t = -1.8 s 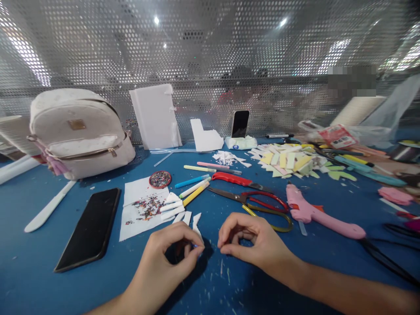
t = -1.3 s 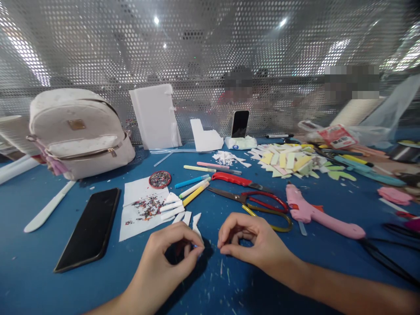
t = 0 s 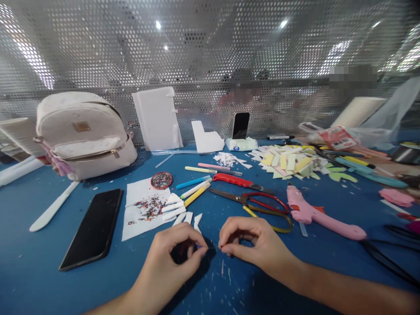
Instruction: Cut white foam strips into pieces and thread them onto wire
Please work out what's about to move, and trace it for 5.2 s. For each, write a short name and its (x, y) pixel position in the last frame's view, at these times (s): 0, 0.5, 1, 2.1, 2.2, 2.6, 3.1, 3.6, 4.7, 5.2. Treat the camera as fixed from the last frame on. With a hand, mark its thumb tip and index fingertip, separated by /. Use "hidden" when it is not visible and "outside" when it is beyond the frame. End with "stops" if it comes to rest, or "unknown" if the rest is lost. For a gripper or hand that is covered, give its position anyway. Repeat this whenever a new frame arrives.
thin wire with blue beads: (205, 249) (213, 258) (212, 263) hidden hidden hidden hidden (179, 272) (204, 249) hidden
left hand: (200, 247)/(208, 253) (208, 256)/(216, 263) (210, 262)/(224, 270) (208, 252)/(213, 262) (207, 250)/(212, 260) (207, 250)/(212, 259) (201, 239)/(204, 245) (192, 224)/(193, 231) (201, 245)/(209, 253) (205, 248)/(213, 256)
right hand: (219, 246)/(221, 247) (214, 259)/(218, 257) (212, 268)/(223, 265) (234, 197)/(230, 195) (235, 195)/(232, 194) (231, 201)/(228, 199) (232, 203)/(227, 202) (232, 208)/(223, 213) (225, 258)/(230, 249) (224, 263)/(226, 254)

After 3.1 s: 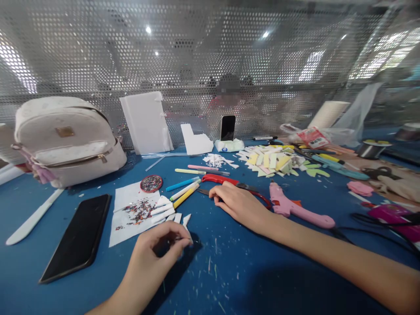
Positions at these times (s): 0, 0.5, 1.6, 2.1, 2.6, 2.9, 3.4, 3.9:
thin wire with blue beads: hidden (164, 269) (189, 246) hidden hidden hidden hidden hidden
left hand: (186, 236)/(189, 242) (177, 223)/(179, 230) (187, 242)/(194, 249) (190, 245)/(197, 252) (191, 248)/(197, 255) (192, 249)/(197, 256) stops
right hand: (218, 201)/(213, 200) (217, 206)/(209, 211) (208, 252)/(212, 244) (206, 257)/(207, 248) (206, 261)/(208, 251) (206, 262)/(207, 253) stops

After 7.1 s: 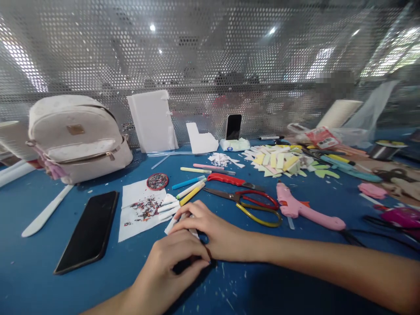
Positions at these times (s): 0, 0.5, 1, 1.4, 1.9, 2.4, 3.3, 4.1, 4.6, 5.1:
thin wire with blue beads: hidden hidden hidden hidden hidden (206, 261) (187, 243) (188, 236) (164, 266) (166, 263)
left hand: (204, 256)/(212, 264) (202, 255)/(210, 265) (202, 255)/(210, 265) (201, 255)/(209, 265) (197, 251)/(205, 261) (194, 249)/(205, 258) (182, 242)/(194, 245) (187, 231)/(193, 237) (185, 224)/(189, 231) (185, 221)/(188, 228)
right hand: (188, 252)/(171, 237) (180, 241)/(173, 248) (177, 240)/(174, 250) (176, 240)/(173, 250) (178, 243)/(197, 249) (176, 242)/(194, 248) (173, 249)/(178, 252) (174, 245)/(180, 247) (177, 237)/(178, 235) (208, 240)/(205, 240)

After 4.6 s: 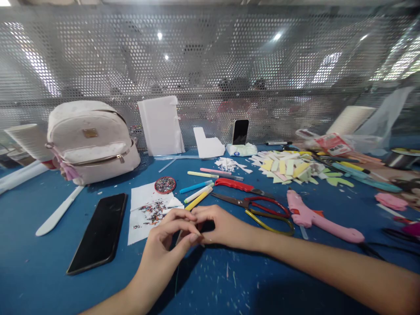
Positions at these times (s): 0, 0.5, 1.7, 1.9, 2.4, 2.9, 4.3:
thin wire with blue beads: (177, 273) (178, 270) (175, 259) stops
left hand: (198, 230)/(201, 238) (196, 228)/(200, 234) (187, 217)/(190, 222) (187, 217)/(191, 221) (186, 222)/(193, 225) stops
right hand: (189, 243)/(189, 242) (219, 248)/(216, 247) (203, 218)/(217, 215) (203, 221)/(216, 214) (203, 230)/(216, 221) (203, 227)/(215, 219) (202, 229)/(210, 218)

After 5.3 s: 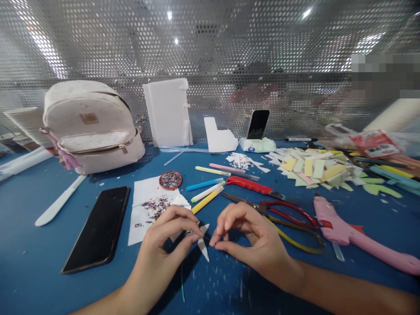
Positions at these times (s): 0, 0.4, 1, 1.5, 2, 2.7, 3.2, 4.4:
thin wire with blue beads: (182, 277) (182, 277) (181, 276) (182, 284) (202, 281) (260, 273) hidden hidden
bunch of white foam strips: (198, 242) (198, 242) (198, 242) (198, 242) (198, 242) (198, 242) (198, 242) (222, 284)
left hand: (196, 230)/(205, 238) (196, 229)/(205, 236) (196, 231)/(205, 239) (202, 239)/(214, 245) (227, 243)/(226, 259) (257, 232)/(269, 238) (202, 187)/(204, 188) (242, 268)/(225, 250)
right hand: (215, 244)/(226, 231) (215, 243)/(225, 231) (216, 240)/(227, 230) (218, 236)/(226, 231) (226, 240)/(229, 234) (270, 268)/(244, 244) unknown

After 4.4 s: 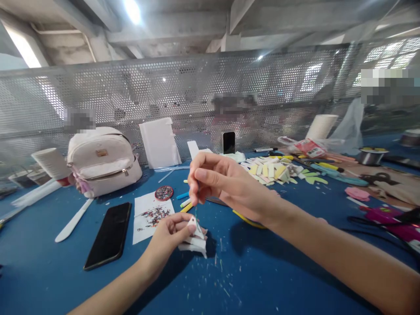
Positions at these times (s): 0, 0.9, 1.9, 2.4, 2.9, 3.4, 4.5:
thin wire with blue beads: (197, 215) (182, 222) (182, 223) (185, 222) (190, 223) (195, 218) (194, 242)
bunch of white foam strips: (194, 239) (201, 251) stops
left hand: (200, 222)/(197, 223) (210, 239)/(207, 236) (211, 242)/(209, 241) (210, 241)/(210, 239) (209, 241)/(210, 237) (208, 240)/(209, 227) (205, 233)/(204, 235)
right hand: (192, 172)/(196, 179) (179, 181)/(182, 189) (181, 181)/(182, 188) (183, 178)/(183, 185) (181, 180)/(184, 187) (183, 177)/(187, 184) (172, 211)/(178, 211)

